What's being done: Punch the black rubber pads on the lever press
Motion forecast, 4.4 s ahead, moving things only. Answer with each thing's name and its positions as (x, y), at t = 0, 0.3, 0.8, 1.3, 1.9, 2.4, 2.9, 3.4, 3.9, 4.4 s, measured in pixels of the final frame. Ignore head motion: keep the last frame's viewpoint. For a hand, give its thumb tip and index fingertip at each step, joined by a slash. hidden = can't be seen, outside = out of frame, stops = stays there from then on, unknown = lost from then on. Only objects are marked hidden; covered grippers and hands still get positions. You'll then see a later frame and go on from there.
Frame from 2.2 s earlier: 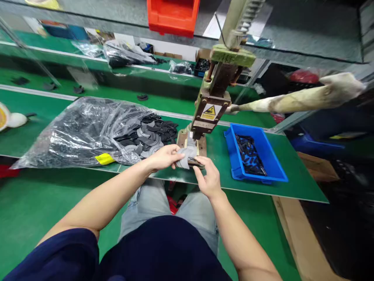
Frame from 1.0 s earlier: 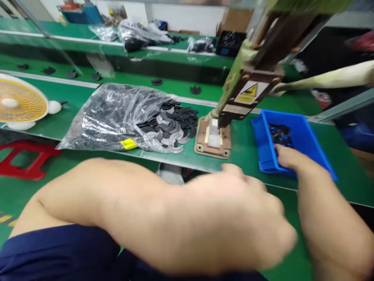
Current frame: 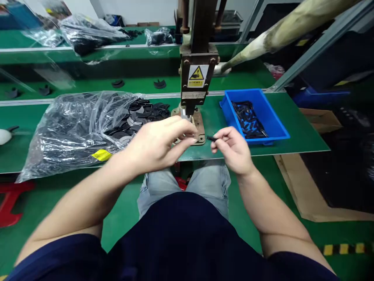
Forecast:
tape-wrapped press lever: (283, 33) (283, 33) (283, 33) (283, 33) (284, 40) (232, 100) stops
small black plastic strip: (212, 139) (191, 153) (190, 158) (189, 148) (189, 120) hidden hidden hidden hidden hidden
black crescent rubber pad: hidden hidden hidden hidden hidden hidden hidden (151, 115) (182, 120) (184, 122)
left hand: (193, 149)/(194, 140) (188, 158)/(192, 152) (186, 164)/(190, 158) (191, 153)/(188, 147) (185, 122)/(188, 123) (179, 122)/(182, 121) (145, 116)/(147, 111) (153, 112)/(155, 111) (185, 121)/(179, 121) (190, 118)/(183, 118)
right hand: (216, 139)/(216, 136) (199, 153)/(194, 150) (196, 159)/(191, 155) (197, 154)/(191, 145) outside/(295, 27) (221, 134)/(229, 138) (222, 131)/(230, 138) stops

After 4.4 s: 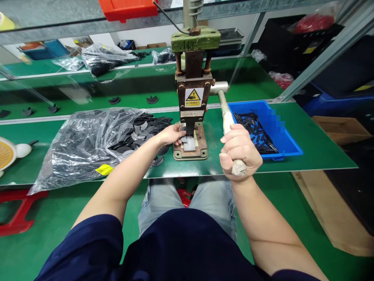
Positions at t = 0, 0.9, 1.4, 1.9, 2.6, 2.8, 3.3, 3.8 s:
gray-faced crescent rubber pad: hidden hidden hidden hidden hidden (169, 142) (175, 140) (180, 138)
left hand: (189, 133)/(183, 133) (191, 137)/(186, 133) (174, 127)/(173, 129) (171, 144)/(165, 140) (171, 147)/(166, 143) (168, 143)/(168, 142) (175, 141)/(174, 140) (181, 133)/(178, 135)

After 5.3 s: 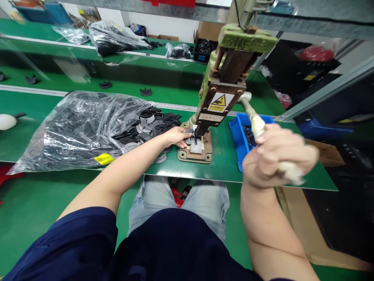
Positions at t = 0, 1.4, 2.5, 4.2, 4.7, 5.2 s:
tape-wrapped press lever: (259, 127) (328, 87) stops
black crescent rubber pad: (195, 138) (194, 164) (179, 98) stops
gray-faced crescent rubber pad: (189, 138) (187, 163) hidden hidden hidden hidden
small black plastic strip: hidden hidden hidden (228, 175) (202, 185) (188, 146)
left hand: (195, 135)/(189, 137) (193, 159)/(184, 157) (181, 104)/(176, 103) unknown
right hand: (267, 152)/(269, 151) (196, 168)/(194, 165) (229, 172)/(228, 165) (233, 178)/(236, 171) (205, 185)/(210, 179) (258, 155)/(269, 138)

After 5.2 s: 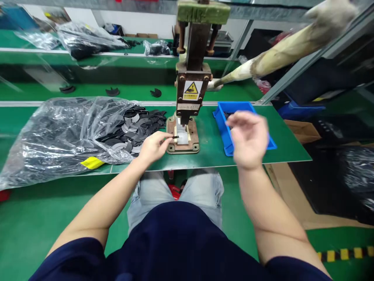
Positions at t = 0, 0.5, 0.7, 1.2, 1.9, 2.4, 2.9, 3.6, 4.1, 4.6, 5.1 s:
tape-wrapped press lever: (278, 58) (240, 95) (228, 106) (223, 115) (223, 114) (223, 115) (223, 115) (224, 114) (224, 115) (223, 115) (221, 114)
small black plastic strip: (174, 137) (182, 129) (181, 129) hidden hidden hidden hidden hidden hidden hidden hidden
black crescent rubber pad: hidden hidden hidden hidden (151, 121) (173, 125) (178, 128) stops
gray-faced crescent rubber pad: hidden hidden hidden hidden hidden hidden hidden hidden (164, 111) (160, 104) (173, 127)
left hand: (171, 140)/(173, 139) (177, 132)/(181, 131) (178, 131)/(181, 131) (158, 118)/(160, 111) (152, 124)/(151, 122) (175, 128)/(168, 127) (181, 127)/(174, 128) (181, 127)/(176, 127) (165, 119)/(164, 110) (167, 111)/(162, 110) (178, 128)/(173, 130)

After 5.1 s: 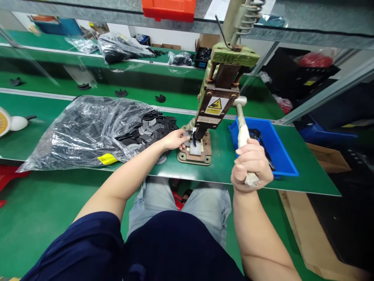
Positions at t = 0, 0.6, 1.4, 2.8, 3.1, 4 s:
tape-wrapped press lever: (244, 133) (244, 133) (245, 135) (305, 79) (314, 84) (314, 84)
black crescent rubber pad: (194, 139) (194, 139) (194, 139) (194, 139) (198, 152) (195, 155)
gray-faced crescent rubber pad: (187, 137) (188, 135) (189, 136) (183, 138) (182, 153) hidden
left hand: (192, 138)/(187, 139) (192, 137)/(186, 138) (193, 136)/(186, 137) (189, 136)/(182, 139) (189, 153)/(178, 155) (191, 159)/(184, 159)
right hand: (237, 163)/(239, 170) (236, 165)/(239, 169) (237, 165)/(239, 170) (279, 117)/(323, 85) (190, 161)/(192, 154) (194, 168)/(193, 165)

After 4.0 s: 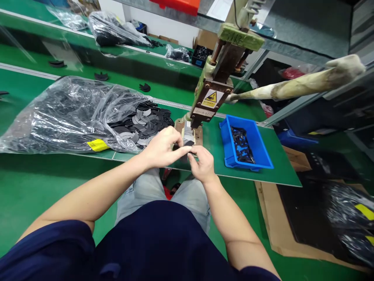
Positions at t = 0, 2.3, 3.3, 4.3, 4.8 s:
tape-wrapped press lever: (295, 86) (295, 86) (295, 86) (281, 91) (248, 119)
black crescent rubber pad: (189, 146) (175, 91) stops
small black plastic strip: hidden (245, 146) (198, 164) (189, 130) (190, 132)
left hand: (187, 147)/(180, 147) (174, 159)/(173, 159) (195, 169)/(196, 162) (189, 131)/(185, 130) (187, 134)/(189, 134)
right hand: (189, 155)/(188, 153) (244, 145)/(246, 144) (204, 169)/(211, 156) (346, 75)/(303, 75) (258, 130)/(258, 141)

